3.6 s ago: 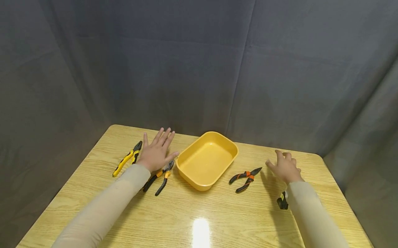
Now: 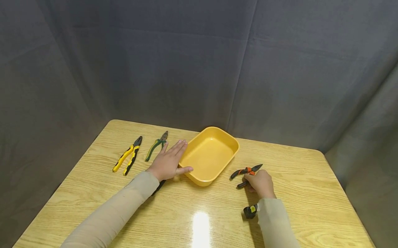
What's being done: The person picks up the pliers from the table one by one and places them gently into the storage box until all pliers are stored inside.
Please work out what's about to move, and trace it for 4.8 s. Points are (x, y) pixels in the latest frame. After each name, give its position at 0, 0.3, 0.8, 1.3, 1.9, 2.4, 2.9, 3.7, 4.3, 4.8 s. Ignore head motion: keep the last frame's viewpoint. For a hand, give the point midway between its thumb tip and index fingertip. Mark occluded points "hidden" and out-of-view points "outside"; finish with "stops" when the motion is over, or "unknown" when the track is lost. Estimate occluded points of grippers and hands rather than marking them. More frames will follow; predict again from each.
black and red-orange needle-nose pliers: (247, 174) (247, 174) (248, 174) (248, 174) (247, 175) (247, 174) (247, 172) (247, 166) (245, 157) (238, 152)
right hand: (245, 177) (246, 177) (248, 176) (245, 175) (245, 171) (245, 171) (245, 169) (245, 163) (242, 155) (236, 151)

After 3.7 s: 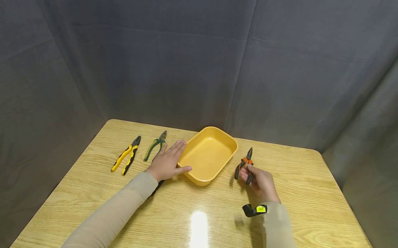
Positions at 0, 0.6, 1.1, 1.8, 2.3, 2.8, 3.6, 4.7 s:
black and red-orange needle-nose pliers: (245, 165) (243, 157) (236, 152) (226, 148) (222, 146) (216, 145) (209, 144) (205, 147)
right hand: (244, 163) (240, 155) (234, 151) (225, 148) (221, 147) (215, 145) (211, 144) (207, 145)

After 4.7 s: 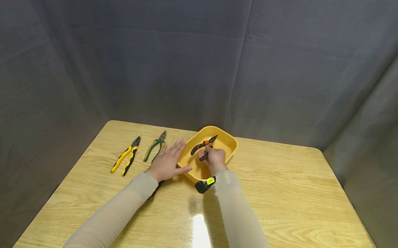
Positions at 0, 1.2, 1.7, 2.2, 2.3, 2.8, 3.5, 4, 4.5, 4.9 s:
black and red-orange needle-nose pliers: (205, 147) (202, 150) (201, 152) stops
right hand: (207, 145) (205, 149) (204, 150) (202, 150) (202, 151) (201, 151) (203, 153) (206, 150) stops

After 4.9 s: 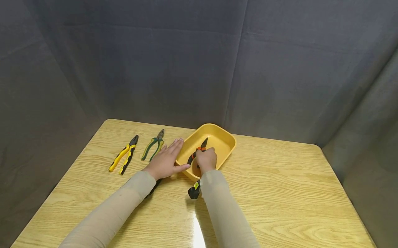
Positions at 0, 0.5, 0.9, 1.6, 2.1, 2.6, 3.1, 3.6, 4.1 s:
right hand: (204, 149) (204, 149) (205, 149) (204, 148) (204, 146) (204, 143) (204, 140) (208, 140) (215, 140)

